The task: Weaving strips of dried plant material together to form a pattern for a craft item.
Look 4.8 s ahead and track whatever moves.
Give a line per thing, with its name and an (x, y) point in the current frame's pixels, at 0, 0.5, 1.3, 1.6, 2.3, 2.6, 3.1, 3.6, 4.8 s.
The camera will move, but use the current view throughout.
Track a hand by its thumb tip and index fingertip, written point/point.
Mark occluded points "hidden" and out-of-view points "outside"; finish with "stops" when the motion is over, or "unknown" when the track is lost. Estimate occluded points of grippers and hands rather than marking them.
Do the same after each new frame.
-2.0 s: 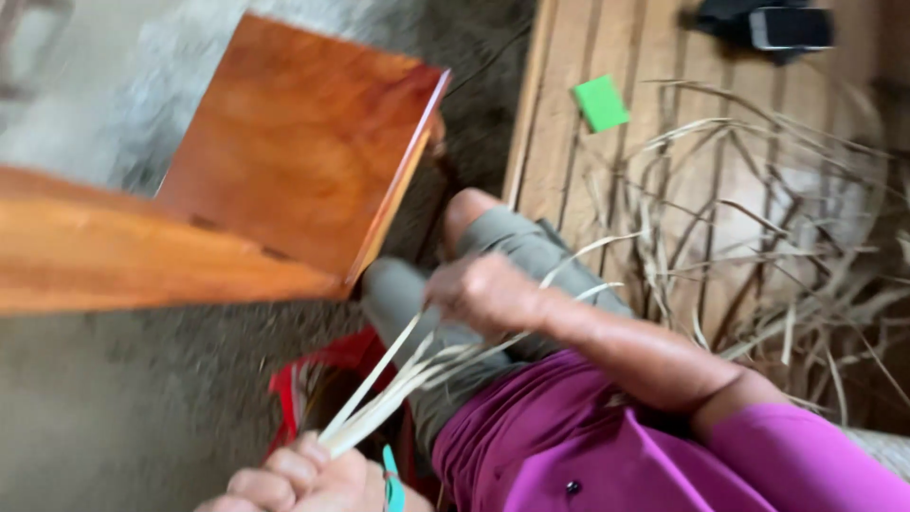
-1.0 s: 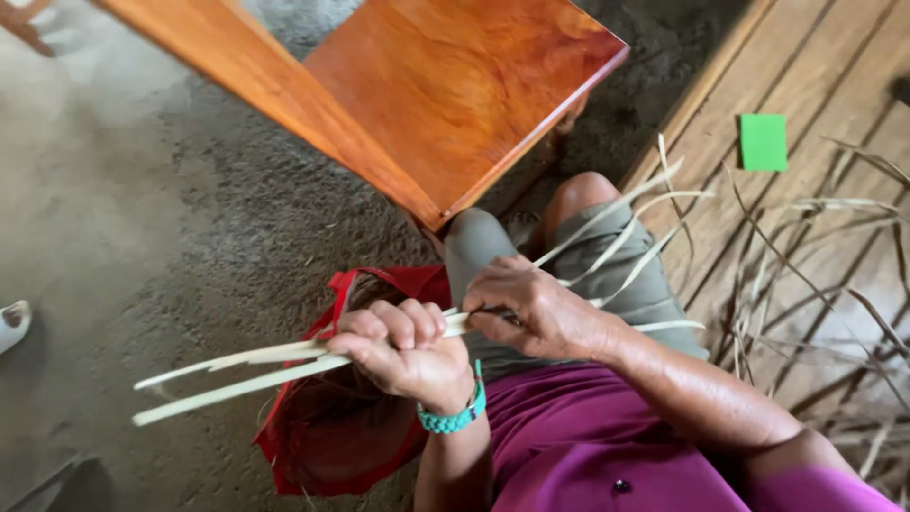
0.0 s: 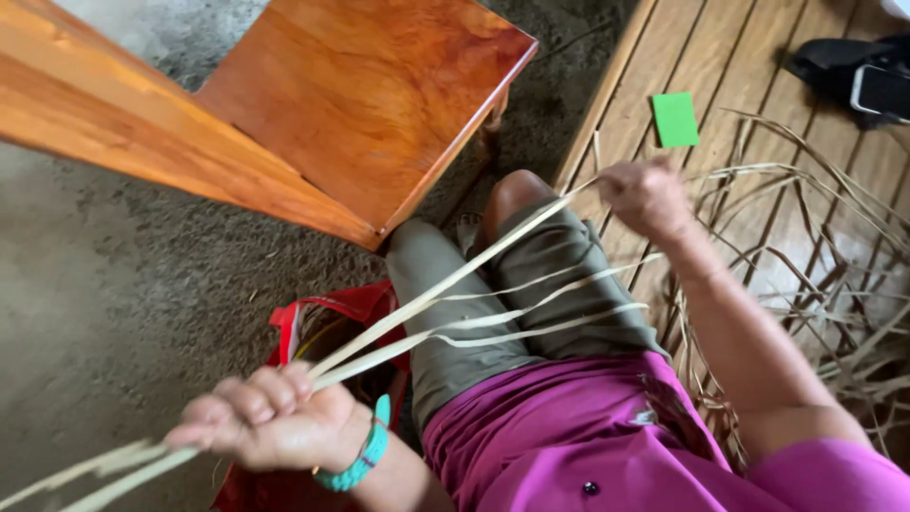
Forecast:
bundle of dried plant strips: (384, 337) (403, 334) (384, 335) (390, 348) (389, 403) (356, 409) (395, 330) (396, 303) (331, 220)
left hand: (179, 445)/(229, 419) (242, 417)/(297, 394) (181, 453)/(244, 426) (201, 454)/(268, 423) (226, 480)/(294, 455) (128, 488)/(186, 473) (313, 326)/(345, 305) (402, 308)/(423, 300) (447, 293)/(491, 286)
right hand: (613, 177)/(607, 186) (441, 319)/(430, 314) (552, 236)/(547, 238) (557, 218)/(555, 201) (405, 419)/(419, 414) (433, 402)/(458, 396) (434, 349)/(463, 367) (436, 328)/(444, 321) (505, 412)/(484, 412)

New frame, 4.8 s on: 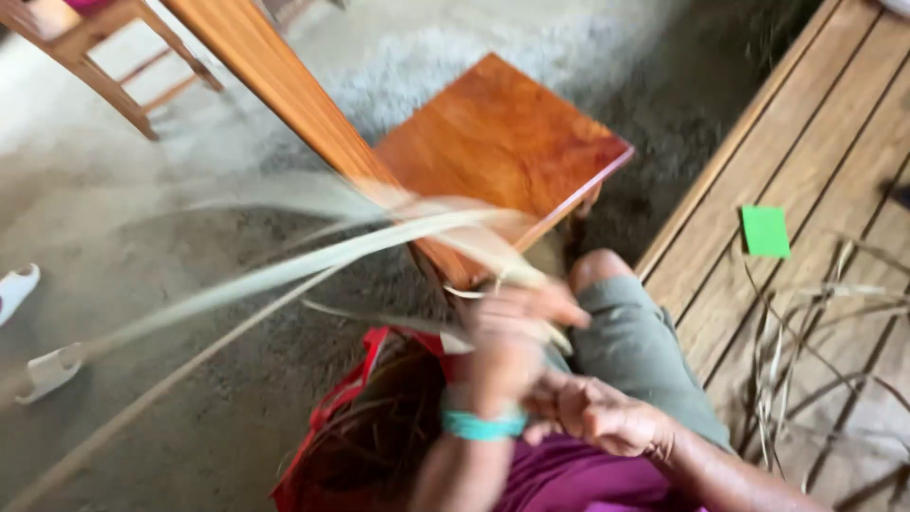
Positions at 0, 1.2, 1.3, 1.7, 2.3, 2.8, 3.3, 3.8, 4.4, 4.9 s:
bundle of dried plant strips: (469, 245) (658, 286) (680, 269) (724, 284) (702, 303) (696, 299) (650, 330) (642, 343) (624, 354) (627, 350)
left hand: (544, 317)/(581, 319) (622, 361)/(626, 373) (616, 363)/(615, 382) (592, 378)/(594, 394) (551, 367)/(545, 380) (524, 414)/(529, 413) (543, 376)/(534, 398) (539, 373)/(528, 400) (546, 379)/(532, 404) (550, 378)/(539, 403)
right hand: (574, 438)/(555, 432) (630, 307)/(624, 320) (655, 284)/(655, 306) (799, 212)/(780, 219) (813, 205)/(794, 215) (828, 213)/(801, 208) (738, 278)/(715, 289) (763, 287)/(744, 279) (674, 292)/(672, 284) (706, 268)/(714, 272)

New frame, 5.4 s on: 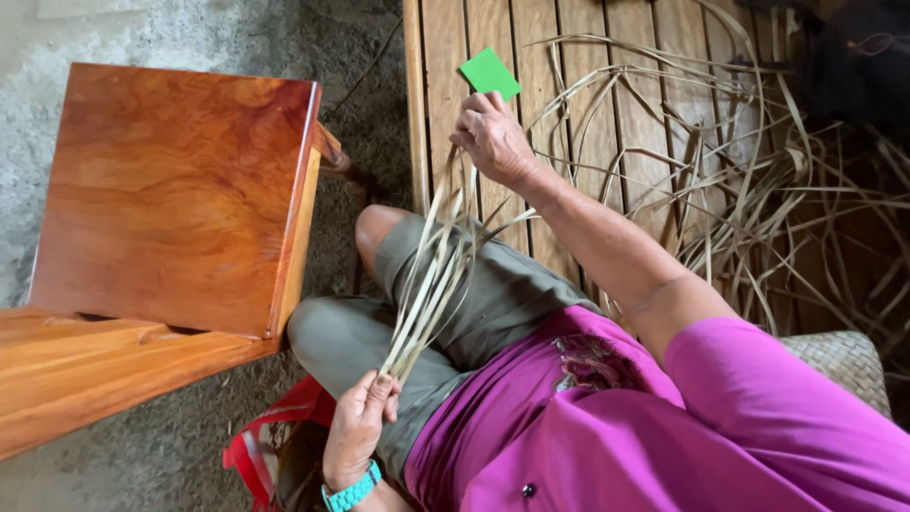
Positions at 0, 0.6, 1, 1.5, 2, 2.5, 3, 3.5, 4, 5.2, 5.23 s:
bundle of dried plant strips: (434, 284) (430, 288) (431, 292) (429, 298) (413, 306) (426, 264) (429, 246) (423, 284) (429, 299) (434, 310) (432, 310)
left hand: (385, 375)/(396, 400) (376, 374)/(392, 396) (376, 377)/(392, 398) (366, 379)/(382, 400) (341, 374)/(364, 387) (406, 366)/(421, 372) (369, 389)/(386, 402) (381, 374)/(396, 387) (374, 377)/(389, 392) (394, 385)/(409, 399) (395, 384)/(410, 397)
right hand: (450, 141)/(463, 139) (463, 217)/(459, 215) (458, 185)/(465, 186) (458, 179)/(465, 181) (483, 358)/(463, 355) (400, 241)/(408, 280) (419, 196)/(406, 221) (452, 196)/(447, 219) (507, 238)/(503, 245) (478, 180)/(473, 179) (465, 197)/(458, 200)

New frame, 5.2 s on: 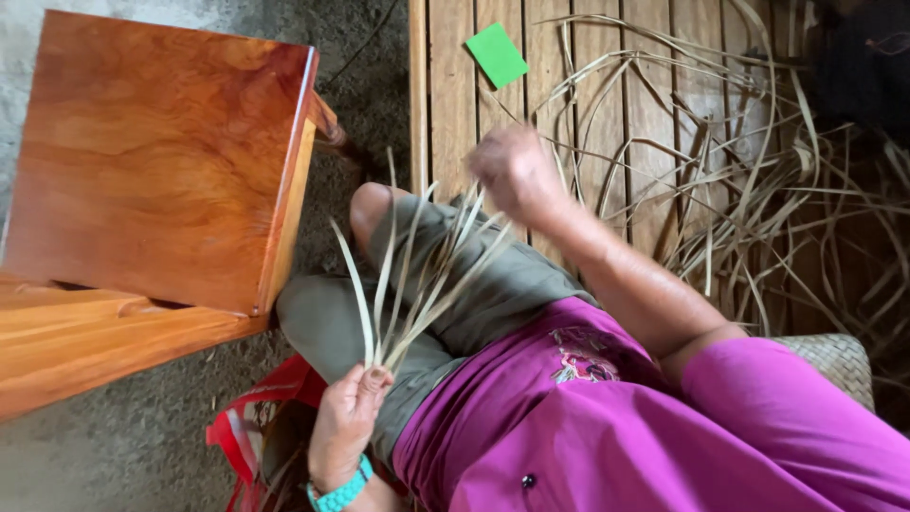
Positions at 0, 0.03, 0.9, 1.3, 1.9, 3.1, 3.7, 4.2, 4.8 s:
bundle of dried plant strips: (424, 299) (421, 299) (425, 290) (392, 296) (320, 348) (367, 293) (401, 265) (263, 369) (273, 374)
left hand: (380, 372)/(394, 386) (382, 371)/(395, 384) (394, 374)/(411, 390) (324, 370)/(338, 393) (298, 377)/(304, 334) (368, 359)/(377, 339) (419, 365)/(437, 367) (199, 455)/(237, 462) (304, 410)/(336, 397)
right hand: (475, 168)/(471, 167) (461, 185)/(454, 188) (409, 187)/(424, 206) (499, 63)/(499, 66) (337, 398)/(331, 387) (354, 357)/(366, 373) (359, 230)/(369, 242) (470, 120)/(478, 123) (292, 411)/(280, 415)

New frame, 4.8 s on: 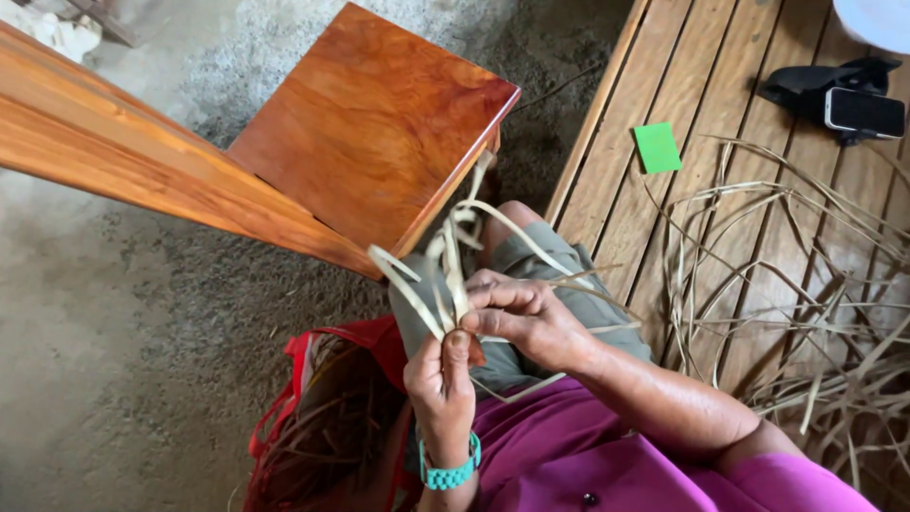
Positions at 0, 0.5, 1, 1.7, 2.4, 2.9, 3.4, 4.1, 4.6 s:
bundle of dried plant strips: (452, 296) (457, 301) (453, 297) (455, 297) (451, 300) (457, 299) (466, 302) (470, 301) (478, 299)
left hand: (456, 336)/(472, 343) (454, 335)/(464, 331) (458, 333)/(463, 328) (456, 329)/(459, 316) (451, 327)/(455, 317) (463, 327)/(472, 322) (466, 327)/(470, 313) (469, 326)/(472, 317) (464, 323)/(463, 316)
right hand: (469, 325)/(454, 325) (475, 313)/(462, 322) (473, 319)/(466, 322) (470, 319)/(466, 321) (473, 320)/(462, 318) (472, 319)/(472, 313) (481, 316)/(472, 318) stops

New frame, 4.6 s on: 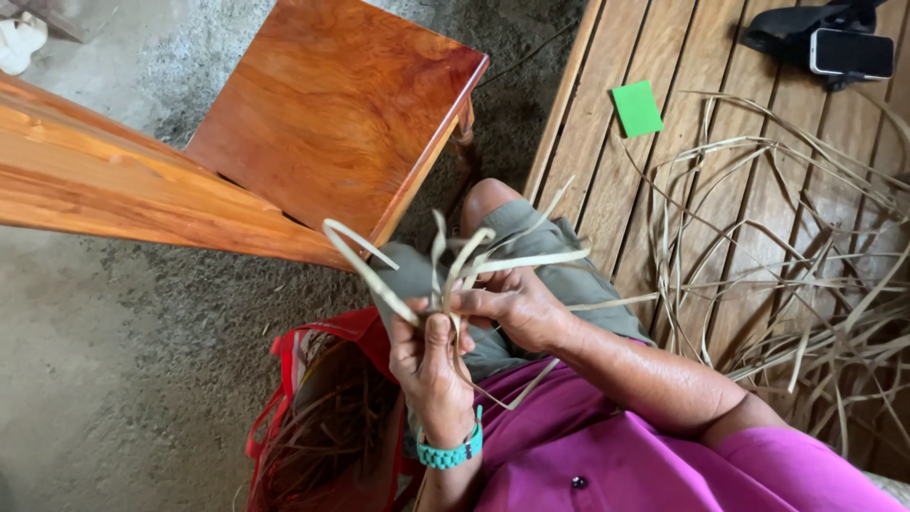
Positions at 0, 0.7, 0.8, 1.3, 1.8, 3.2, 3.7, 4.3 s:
bundle of dried plant strips: (448, 289) (462, 290) (466, 290) (453, 277) (445, 285) (451, 291) (448, 288) (442, 289)
left hand: (436, 314)/(436, 307) (455, 317)/(456, 321) (456, 317)/(458, 319) (440, 308)/(453, 304) (425, 312)/(435, 299) (428, 317)/(447, 327) (432, 317)/(455, 322) (429, 318)/(447, 326)
right hand: (450, 302)/(447, 313) (461, 308)/(457, 292) (464, 306)/(461, 289) (466, 310)/(448, 290) (456, 329)/(454, 322) (462, 321)/(451, 325) (470, 323)/(463, 328) (463, 305)/(453, 312)

